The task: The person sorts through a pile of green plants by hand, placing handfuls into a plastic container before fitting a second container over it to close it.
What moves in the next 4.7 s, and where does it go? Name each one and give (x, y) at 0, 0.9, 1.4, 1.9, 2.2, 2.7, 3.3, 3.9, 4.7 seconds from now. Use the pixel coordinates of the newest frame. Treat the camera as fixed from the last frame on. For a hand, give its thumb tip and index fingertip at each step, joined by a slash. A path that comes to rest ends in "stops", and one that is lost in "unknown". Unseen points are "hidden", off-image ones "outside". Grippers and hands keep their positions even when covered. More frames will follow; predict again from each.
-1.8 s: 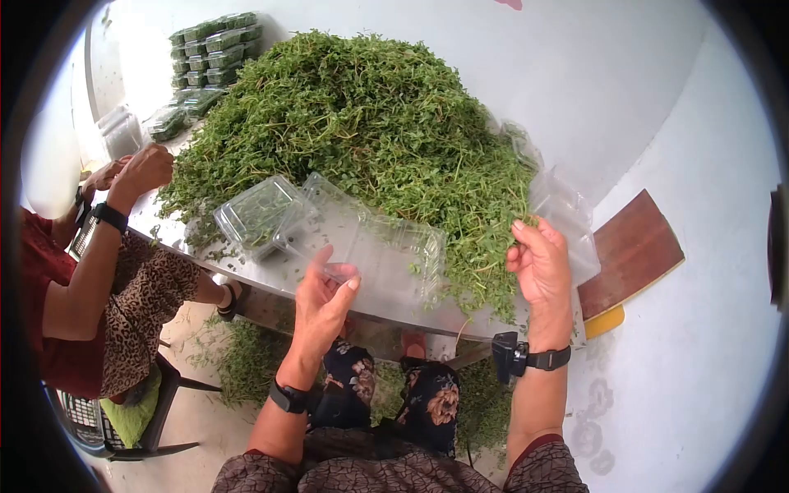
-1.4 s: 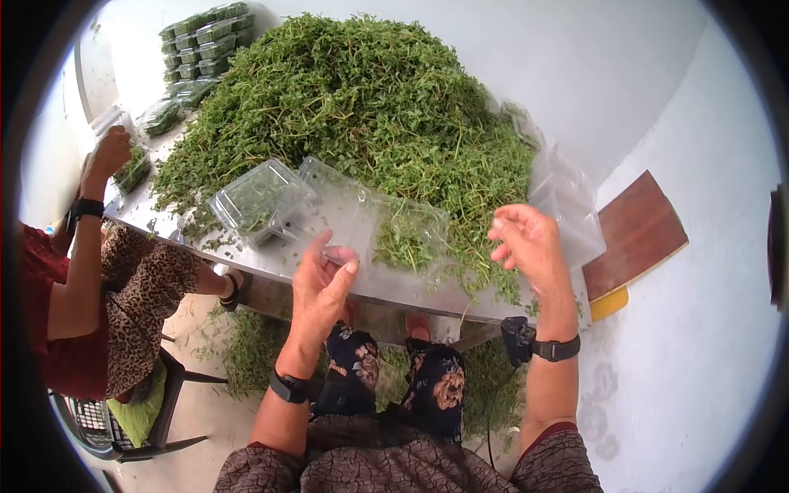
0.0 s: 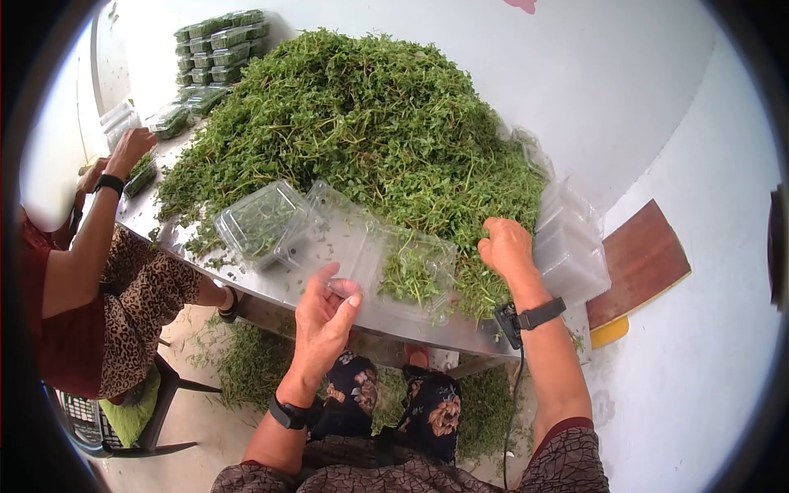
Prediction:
handful of green sprigs: hidden (491, 215) (410, 273) (410, 273) (410, 273) hidden hidden hidden hidden
small bunch of green sprigs: hidden hidden hidden (483, 272) (492, 261) (415, 275) hidden hidden hidden
left hand: (357, 295)/(339, 265) (357, 295)/(340, 265) (357, 295)/(340, 265) (357, 296)/(340, 266) (356, 296)/(340, 266) (354, 293)/(341, 267) (352, 303)/(347, 302) (404, 292)/(417, 282) (413, 283)/(403, 283)
right hand: (484, 242)/(491, 239) (513, 213)/(508, 200) (483, 254)/(486, 242) (491, 276)/(490, 269) (517, 237)/(514, 229) (453, 297)/(458, 272) (446, 316)/(449, 296) (451, 316)/(448, 307) (451, 316)/(446, 312)

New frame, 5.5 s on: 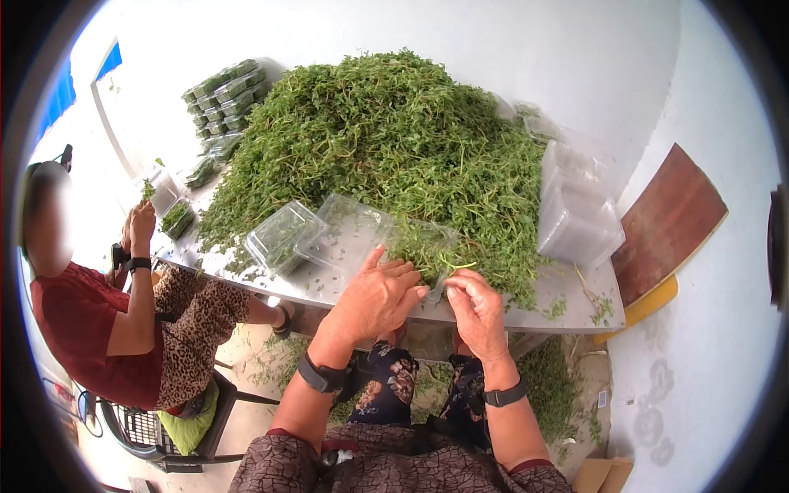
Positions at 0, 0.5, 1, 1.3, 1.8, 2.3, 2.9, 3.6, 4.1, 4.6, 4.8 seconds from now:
left hand: (419, 288)/(416, 273) (439, 275)/(443, 247) (412, 232)/(417, 222) (412, 265)/(427, 240) (438, 283)/(434, 265) (403, 274)/(404, 255) (402, 304)/(401, 293) (412, 302)/(402, 278) (423, 307)/(403, 287) (425, 306)/(399, 294) (425, 306)/(400, 296)
right hand: (449, 290)/(446, 284) (452, 291)/(448, 274) (454, 294)/(448, 279) (453, 295)/(447, 283) (452, 294)/(446, 284) (451, 296)/(445, 283) (415, 287)/(415, 268) (417, 265)/(424, 258) (424, 267)/(430, 263) (436, 211)/(425, 178) (437, 212)/(425, 185)

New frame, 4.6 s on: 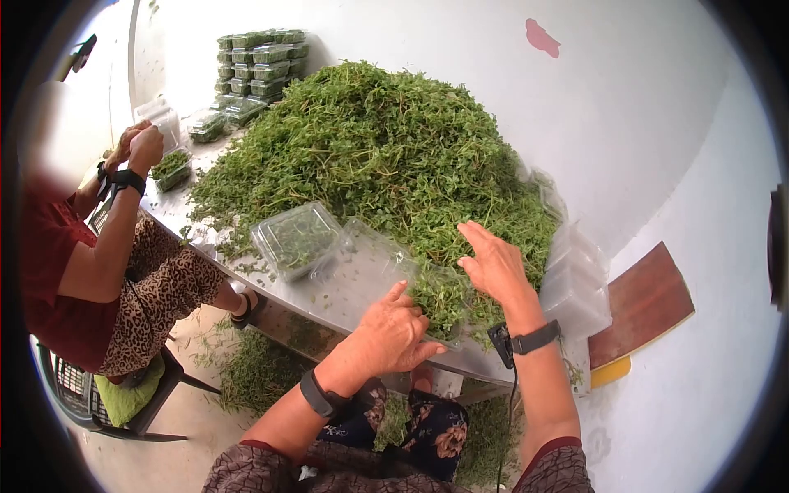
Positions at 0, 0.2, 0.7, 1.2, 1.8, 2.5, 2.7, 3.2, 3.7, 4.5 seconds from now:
small bunch of green sprigs: hidden hidden (493, 231) (435, 295) hidden hidden hidden hidden hidden hidden
handful of long green stems: hidden hidden hidden hidden hidden (508, 266) (497, 262) (445, 296) stops
left hand: (439, 350)/(413, 332) (439, 350)/(413, 334) (437, 349)/(413, 334) (439, 349)/(411, 334) (441, 350)/(408, 337) (439, 350)/(407, 337) (440, 348)/(408, 338) (441, 349)/(409, 336) (427, 348)/(416, 337) (434, 356)/(438, 317)
right hand: (463, 261)/(463, 227) (459, 260)/(454, 231) (504, 230)/(503, 228) (489, 268)/(485, 258) (478, 265)/(492, 244) (522, 235)/(517, 234) (522, 232)/(517, 240) (472, 286)/(466, 286) (484, 299)/(479, 299) (453, 347)/(458, 318)

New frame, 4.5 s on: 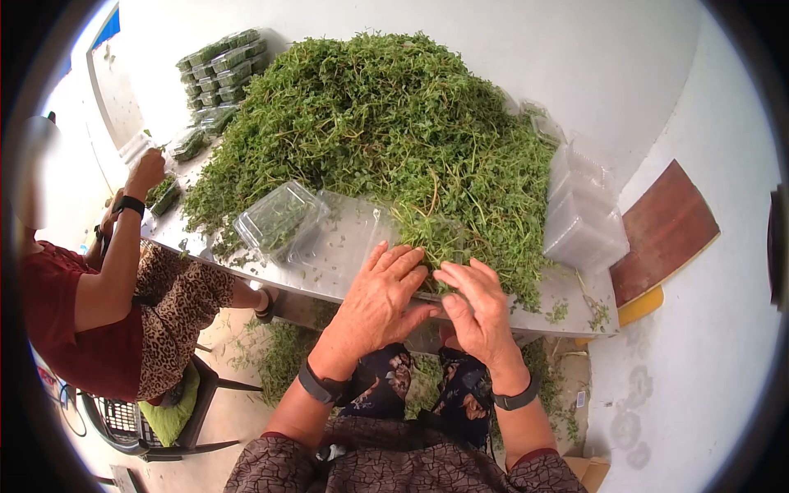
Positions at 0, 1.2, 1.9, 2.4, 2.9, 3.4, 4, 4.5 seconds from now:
left hand: (430, 311)/(425, 268) (433, 316)/(419, 289) (448, 312)/(435, 268) (421, 307)/(416, 291) (400, 303)/(400, 268) (403, 274)/(396, 254) (446, 262)/(430, 228) (454, 306)/(433, 256)
right hand: (442, 298)/(444, 265) (463, 291)/(465, 266) (466, 293)/(464, 277) (467, 290)/(463, 280) (465, 291)/(461, 283) unknown

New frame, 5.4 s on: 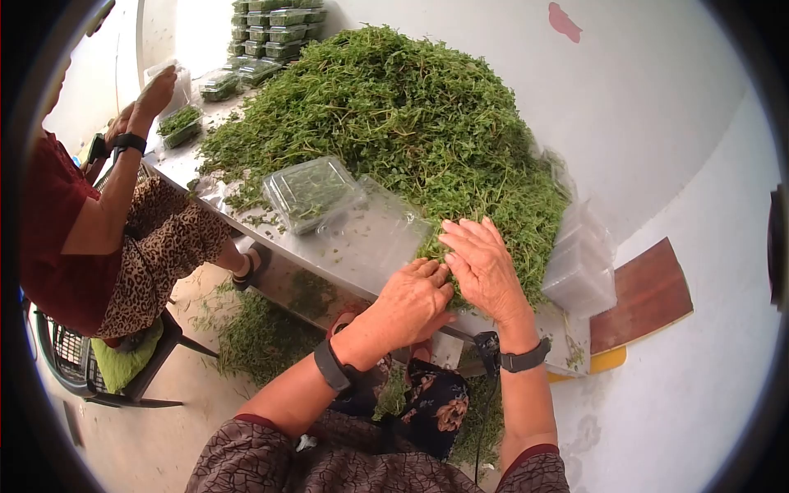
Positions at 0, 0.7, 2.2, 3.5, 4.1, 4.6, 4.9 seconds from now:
right hand: (451, 255)/(447, 237) (452, 270)/(452, 261) (476, 243)/(473, 226) (472, 254)/(472, 257) (480, 236)/(480, 237) (459, 244)/(446, 238) (463, 247)/(461, 247)

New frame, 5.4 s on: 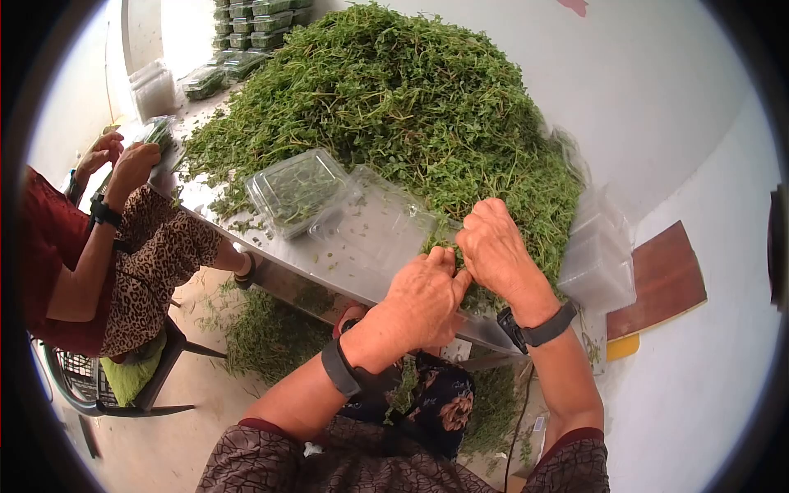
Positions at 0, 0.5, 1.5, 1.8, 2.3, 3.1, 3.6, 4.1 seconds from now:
left hand: (448, 316)/(455, 277) (444, 317)/(451, 281) (447, 316)/(452, 284) (448, 317)/(452, 283) (451, 319)/(453, 282) (446, 315)/(468, 271) (416, 316)/(435, 286) (423, 312)/(434, 292)
right hand: (469, 246)/(475, 251) (471, 237)/(474, 238) (484, 243)/(484, 248) (484, 251)/(482, 255) (478, 243)/(482, 243) (495, 253)/(490, 237) (472, 319)/(479, 293) (442, 308)/(456, 306)

